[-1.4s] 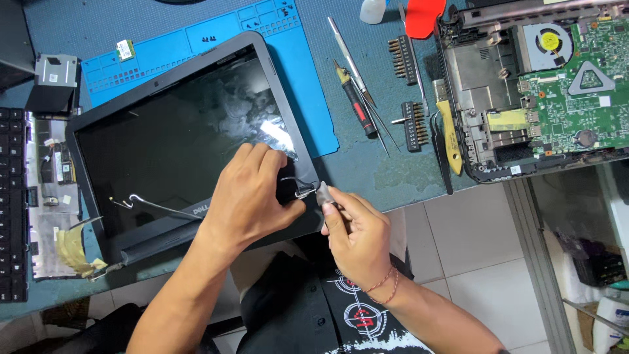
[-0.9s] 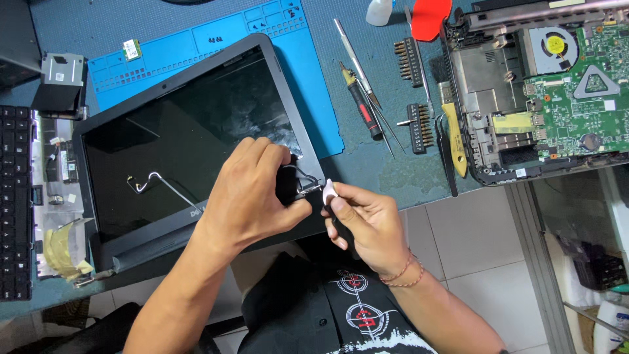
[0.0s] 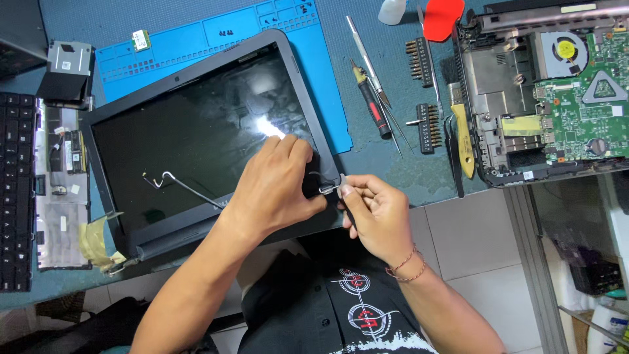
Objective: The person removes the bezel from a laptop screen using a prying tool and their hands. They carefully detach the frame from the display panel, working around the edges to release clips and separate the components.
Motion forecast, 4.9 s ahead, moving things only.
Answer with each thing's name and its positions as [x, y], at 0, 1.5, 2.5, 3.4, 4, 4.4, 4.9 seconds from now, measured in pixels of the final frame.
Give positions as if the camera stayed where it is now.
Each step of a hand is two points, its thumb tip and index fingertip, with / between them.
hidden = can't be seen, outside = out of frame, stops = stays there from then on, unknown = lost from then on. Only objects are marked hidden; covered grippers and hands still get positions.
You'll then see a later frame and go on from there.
black-handled prying knife: [346, 202] [345, 151] [381, 162] stops
left hand: [329, 197]/[305, 164] [315, 203]/[313, 165] [320, 198]/[324, 175] [321, 196]/[327, 191] [321, 186]/[329, 187] [326, 179]/[339, 182] [327, 179]/[334, 179]
right hand: [346, 189]/[340, 183] [338, 170]/[345, 182] [346, 183]/[347, 187] [346, 191]/[347, 184] [330, 193]/[339, 198] [333, 189]/[340, 196] [336, 186]/[339, 189]

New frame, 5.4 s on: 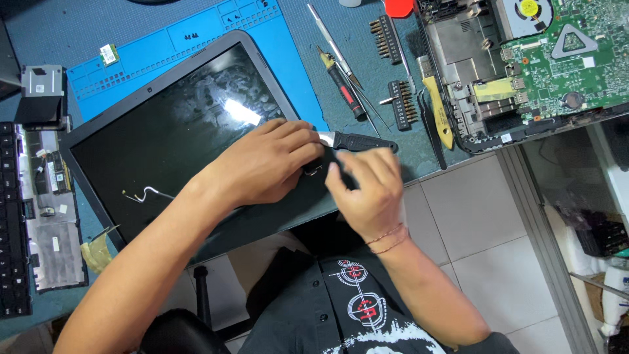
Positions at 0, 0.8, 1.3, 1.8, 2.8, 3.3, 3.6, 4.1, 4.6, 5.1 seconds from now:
black-handled prying knife: [358, 143] [339, 181] [336, 188] [381, 173] [300, 211] [258, 230] [257, 232] [260, 230] [263, 227] [266, 223]
Dell laptop screen with dark bezel: [189, 144] [191, 141] [193, 141] [185, 149] [167, 156] [162, 160] [161, 162] [175, 155] [168, 157] [167, 156]
left hand: [302, 169]/[317, 152] [307, 178]/[312, 148] [309, 181]/[313, 153] [276, 203]/[263, 202] [215, 223]/[216, 224] [210, 228]/[213, 224] [242, 238]/[242, 222] [233, 215]/[237, 206] [244, 240]/[242, 241] [218, 219]/[224, 218]
right hand: [334, 160]/[337, 156] [343, 185]/[336, 169] [339, 189]/[334, 174] [369, 181]/[371, 157] [292, 224]/[272, 200] [261, 204]/[254, 200] [256, 209]/[252, 203] [264, 207]/[258, 200] [268, 204]/[261, 199] [273, 197]/[261, 199]

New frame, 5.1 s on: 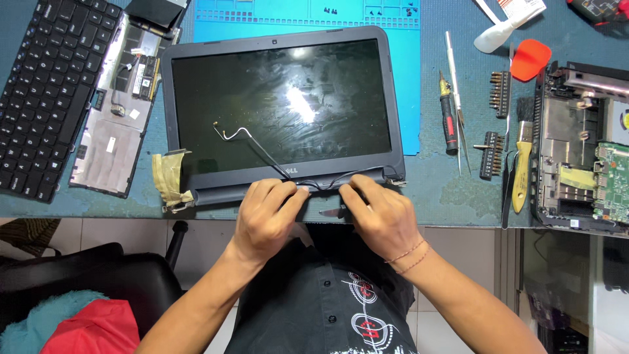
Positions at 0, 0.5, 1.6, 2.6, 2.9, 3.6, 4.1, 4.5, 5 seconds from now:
left hand: [304, 191]/[305, 191] [305, 189]/[306, 183] [307, 187]/[311, 170] [316, 182]/[306, 163] [323, 197]/[311, 160] [317, 203]/[313, 161] [326, 203]/[317, 160] [323, 196]/[317, 159] [320, 194]/[319, 159]
right hand: [357, 192]/[343, 188] [362, 188]/[357, 188] [330, 177]/[345, 184] [350, 178]/[354, 188] [349, 181]/[355, 188] [322, 196]/[342, 189] [330, 194]/[348, 190] [324, 208]/[345, 196] [328, 197]/[343, 194]

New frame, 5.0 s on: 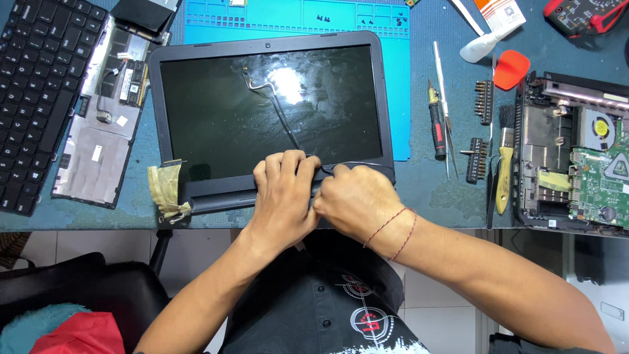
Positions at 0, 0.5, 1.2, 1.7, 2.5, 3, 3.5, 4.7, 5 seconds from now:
left hand: [316, 199]/[316, 165] [315, 201]/[315, 169] [312, 190]/[312, 179] [315, 192]/[313, 185] [319, 191]/[305, 193] [318, 191]/[303, 193] [306, 197]/[301, 193] [330, 192]/[316, 179] [329, 194]/[312, 185]
right hand: [324, 203]/[339, 199] [324, 210]/[334, 198] [353, 193]/[352, 197] [349, 192]/[351, 197] [334, 181]/[344, 190] [328, 207]/[333, 201] [321, 206]/[321, 196] [415, 147]/[413, 136] [410, 157]/[411, 145]

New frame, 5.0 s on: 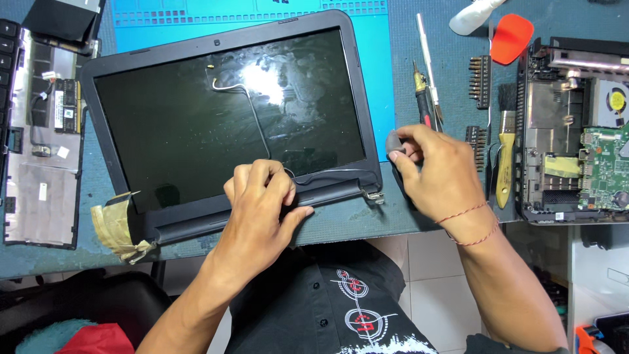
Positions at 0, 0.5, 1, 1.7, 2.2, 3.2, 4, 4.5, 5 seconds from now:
black-handled prying knife: [399, 148] hidden hidden hidden hidden hidden [408, 155] [412, 162] [399, 180]
left hand: [308, 210]/[285, 206] [301, 212]/[285, 208] [300, 208]/[287, 208] [292, 211]/[300, 212] [298, 210]/[292, 191] [256, 231]/[251, 194] [299, 230]/[270, 193] [335, 218]/[285, 194] [335, 217]/[284, 195]
right hand: [396, 157]/[396, 143] [359, 152]/[380, 155] [366, 152]/[384, 153] [371, 165]/[383, 152] [378, 179]/[381, 149] [382, 179]/[383, 150] [384, 194]/[384, 181] [385, 199]/[378, 181] [351, 183]/[347, 188]

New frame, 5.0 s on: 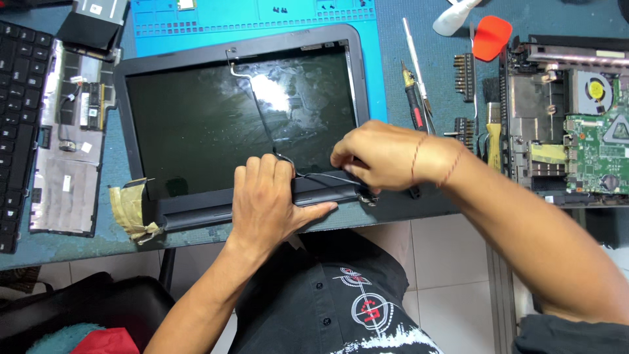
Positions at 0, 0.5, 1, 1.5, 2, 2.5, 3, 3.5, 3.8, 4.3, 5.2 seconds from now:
left hand: [334, 202]/[286, 181] [334, 202]/[286, 185] [333, 204]/[286, 186] [295, 218]/[286, 185] [297, 212]/[288, 183] [303, 208]/[285, 182] [308, 213]/[285, 185] [301, 209]/[288, 178] [254, 219]/[244, 185] [243, 227]/[232, 196] [219, 235]/[208, 203]
right hand: [347, 168]/[345, 174] [338, 200]/[344, 175] [338, 193]/[345, 169] [322, 203]/[321, 181] [316, 214]/[316, 186] [329, 211]/[325, 182] [331, 212]/[325, 183] [346, 201]/[333, 177] [350, 202]/[347, 175] [252, 176]/[249, 169] [253, 218]/[247, 193]

